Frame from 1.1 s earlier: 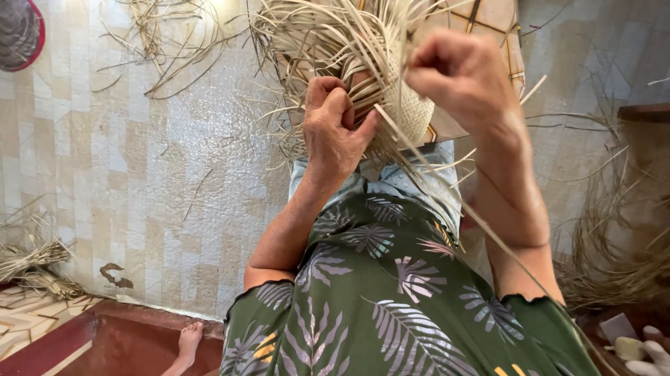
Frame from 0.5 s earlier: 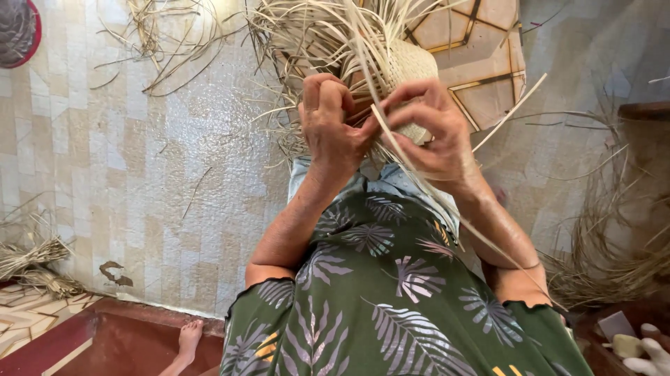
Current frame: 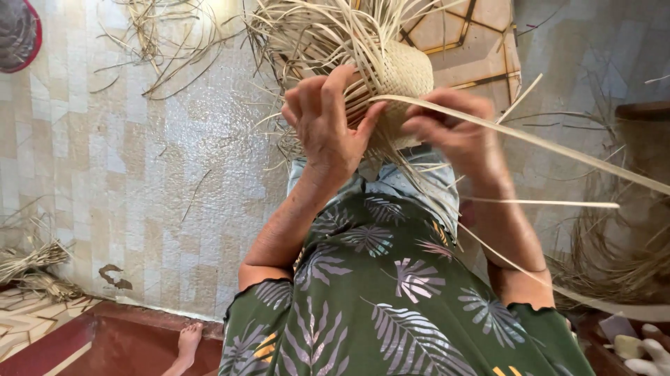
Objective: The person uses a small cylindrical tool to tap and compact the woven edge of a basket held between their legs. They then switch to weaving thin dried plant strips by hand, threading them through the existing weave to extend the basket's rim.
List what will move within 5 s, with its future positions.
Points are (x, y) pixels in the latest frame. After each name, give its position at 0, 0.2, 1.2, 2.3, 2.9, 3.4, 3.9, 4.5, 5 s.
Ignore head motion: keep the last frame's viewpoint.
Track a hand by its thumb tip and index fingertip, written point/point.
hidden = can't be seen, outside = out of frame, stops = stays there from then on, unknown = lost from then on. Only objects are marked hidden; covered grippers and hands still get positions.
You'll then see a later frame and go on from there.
partly woven straw basket: (385, 86) (383, 85) (371, 87) (369, 89) (370, 84) (371, 80) (367, 90) (372, 87) (372, 87)
left hand: (386, 103)/(349, 70) (374, 70)/(367, 81) (348, 117)/(339, 116) (336, 106)/(333, 108) (382, 125)/(383, 107) (398, 139)/(391, 110) (191, 150)/(76, 160) (354, 115)/(334, 112) (365, 110)/(343, 124)
right hand: (410, 122)/(414, 113) (377, 130)/(386, 130) (383, 120)/(372, 80) (389, 114)/(372, 97) (391, 107)/(387, 102) (370, 121)/(373, 100) (374, 119)/(377, 89) (380, 113)/(385, 93) (374, 116)/(390, 77)

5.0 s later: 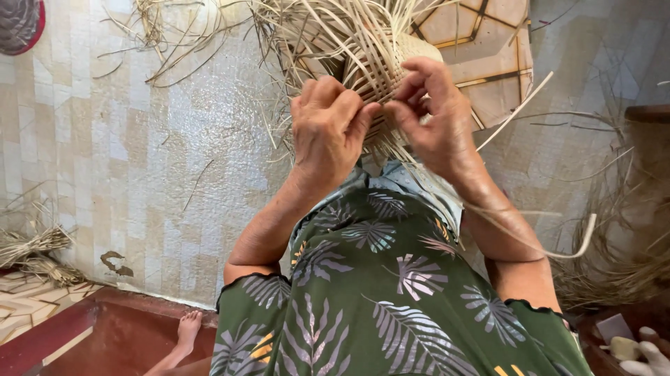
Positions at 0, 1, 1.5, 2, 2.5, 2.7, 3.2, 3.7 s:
left hand: (376, 103)/(352, 116) (359, 105)/(344, 123) (370, 105)/(349, 118) (368, 101)/(336, 47) (367, 104)/(357, 74) (367, 104)/(359, 80) (378, 99)/(363, 82) (381, 99)/(358, 68)
right hand: (384, 109)/(403, 69) (383, 107)/(382, 95) (383, 99)/(384, 95) (385, 105)/(393, 76) (372, 97)/(379, 89) (387, 116)/(385, 108) (393, 103)/(386, 103) (389, 123)/(393, 117)

